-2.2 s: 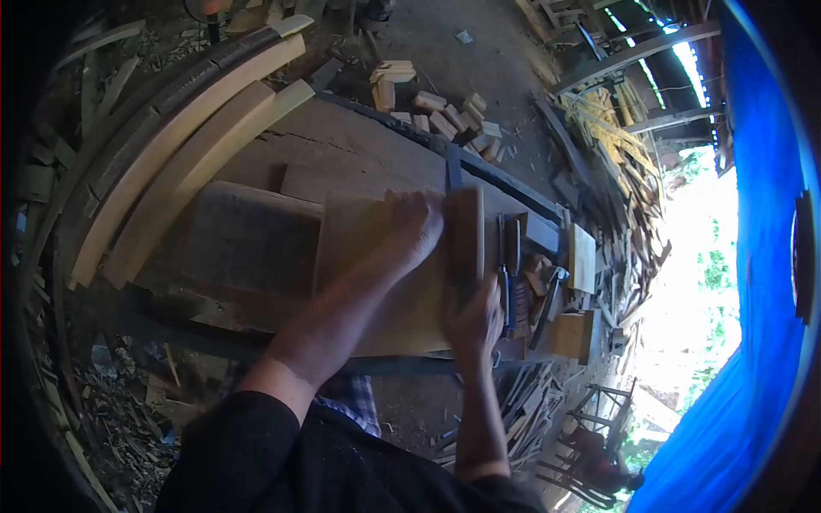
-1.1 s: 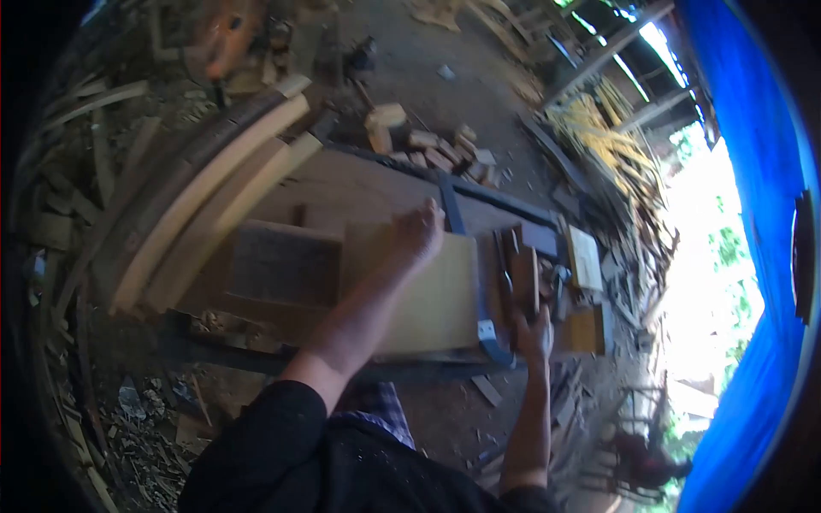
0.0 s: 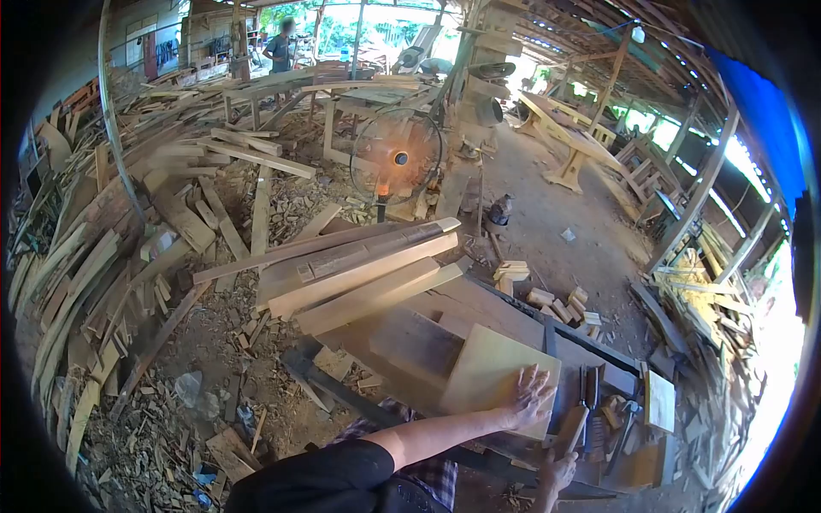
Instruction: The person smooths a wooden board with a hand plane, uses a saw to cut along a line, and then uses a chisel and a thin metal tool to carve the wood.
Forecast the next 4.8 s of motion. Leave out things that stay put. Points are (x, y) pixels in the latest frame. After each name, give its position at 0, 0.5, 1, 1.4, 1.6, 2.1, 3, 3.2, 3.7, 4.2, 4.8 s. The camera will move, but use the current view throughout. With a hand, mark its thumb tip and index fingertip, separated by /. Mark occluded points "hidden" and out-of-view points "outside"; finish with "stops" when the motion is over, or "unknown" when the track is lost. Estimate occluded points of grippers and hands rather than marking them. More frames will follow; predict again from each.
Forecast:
wooden hand plane: (570, 437) (568, 434) (581, 434) (576, 429) (577, 431) (573, 432) hidden hidden (571, 437) (585, 413) (585, 412)
square pale wooden board: (502, 381) (501, 380) (503, 378) (508, 381) (504, 379) (504, 376) (506, 377) (507, 377) (504, 379) (525, 383) (537, 385)
left hand: (547, 412)/(552, 387) (545, 406)/(550, 394) (544, 402)/(547, 394) (547, 396)/(549, 392) (548, 396)/(545, 385) (540, 393)/(543, 393) (538, 395)/(539, 396) (541, 392)/(543, 392) (540, 396)/(538, 393) (551, 410)/(557, 387) (549, 414)/(557, 387)

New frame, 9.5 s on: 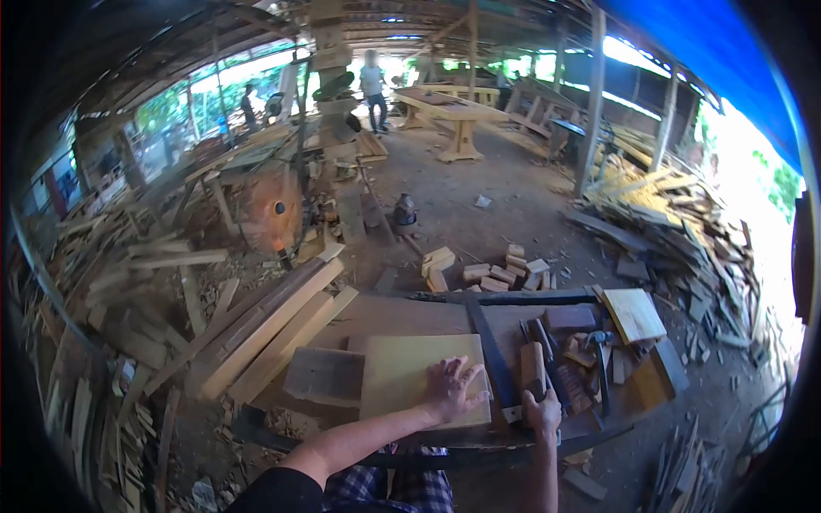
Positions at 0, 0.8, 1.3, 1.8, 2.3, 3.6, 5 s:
wooden hand plane: (534, 373) (536, 372) (496, 356) (463, 357) (458, 357) (461, 360) (451, 363)
left hand: (485, 395)/(478, 365) (421, 387)/(416, 355) (414, 381)/(403, 350) (409, 382)/(403, 354) (410, 381)/(400, 353) (342, 494)/(351, 493) (343, 493)/(349, 490)
right hand: (527, 395)/(546, 395) (528, 396)/(545, 397) (493, 389)/(511, 391) (457, 387)/(483, 385) (450, 389)/(477, 386) (457, 390)/(493, 365) (446, 391)/(482, 369)

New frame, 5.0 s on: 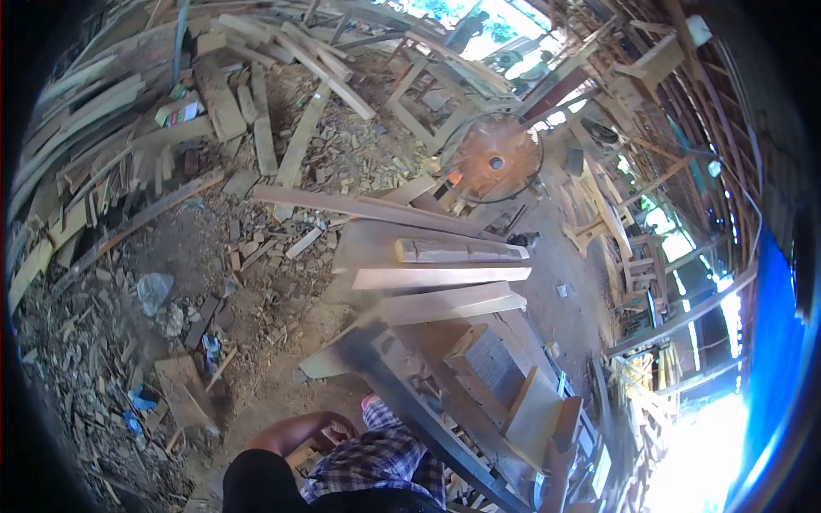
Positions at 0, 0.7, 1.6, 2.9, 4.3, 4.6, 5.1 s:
wooden hand plane: (566, 427) (584, 450) (562, 438) (562, 436) (582, 380) (559, 436) (556, 440)
left hand: (346, 439)/(349, 438) (539, 426)/(541, 419) (561, 393)/(552, 392) (561, 386)/(548, 389) (553, 384)/(552, 369) (549, 388)/(552, 374) (557, 383)/(556, 378)
right hand: (552, 443)/(575, 444) (574, 462)/(573, 467) (549, 458)/(561, 461) (549, 457)/(558, 462) (571, 398)/(580, 402) (546, 455)/(558, 458) (543, 461)/(556, 463)

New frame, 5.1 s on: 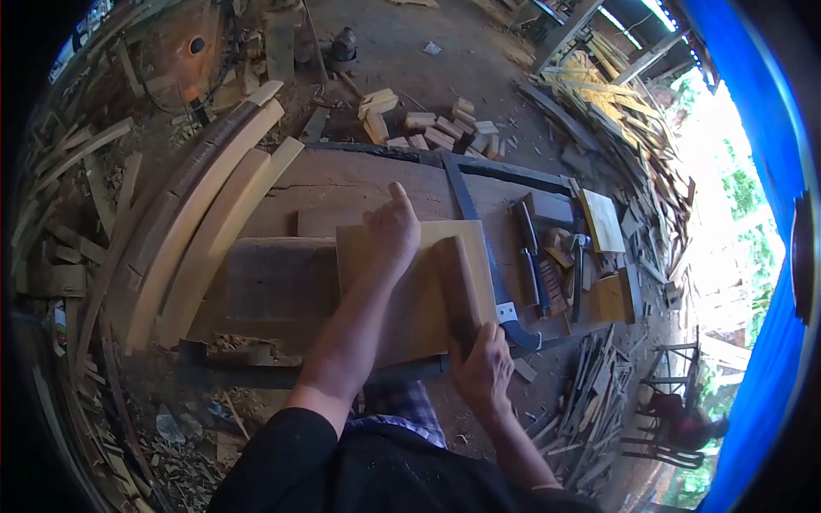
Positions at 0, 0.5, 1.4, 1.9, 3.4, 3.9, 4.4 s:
wooden hand plane: (459, 292) (452, 278) (448, 175) (470, 198) (523, 316) (524, 308) (504, 255)
left hand: (402, 204)/(397, 196) (400, 205)/(398, 198) (399, 207)/(398, 199) (404, 207)/(403, 201) (484, 356)/(501, 311) (478, 259)/(452, 220) (480, 264)/(459, 229)
right hand: (454, 341)/(483, 326) (449, 327)/(479, 309) (448, 209)/(472, 200) (470, 235)/(498, 219) (501, 333)/(519, 335) (521, 343)/(525, 343) (498, 283)/(518, 270)

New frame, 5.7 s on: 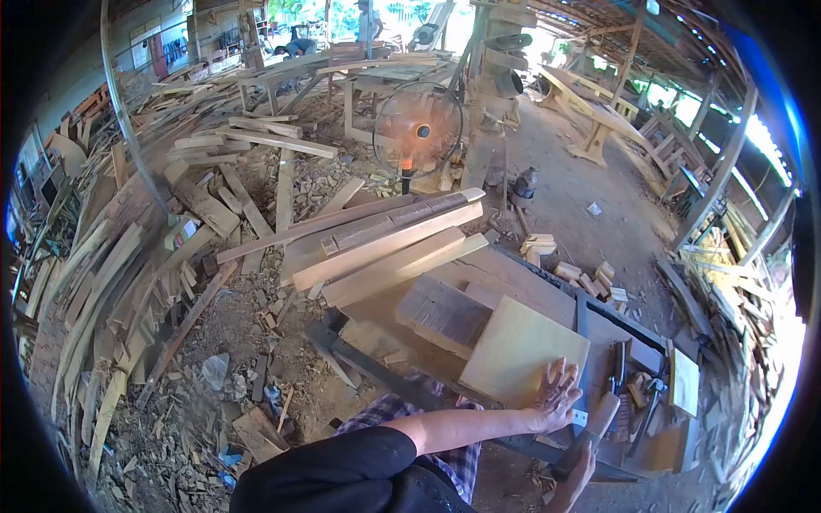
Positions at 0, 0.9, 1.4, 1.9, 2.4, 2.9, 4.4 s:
wooden hand plane: (593, 430) (606, 404) (605, 403) (605, 423) (600, 437) (592, 413) (589, 427)
left hand: (568, 414)/(574, 393) (596, 414)/(590, 404) (591, 423)/(591, 425) (588, 439)/(589, 441) (587, 450)/(585, 449) (591, 418)/(590, 417) (568, 369)/(570, 350)
right hand: (591, 445)/(583, 442) (598, 429)/(591, 423) (593, 432)/(589, 421) (609, 438)/(603, 427) (616, 442)/(610, 431) (596, 439)/(587, 428) (583, 442)/(580, 437)

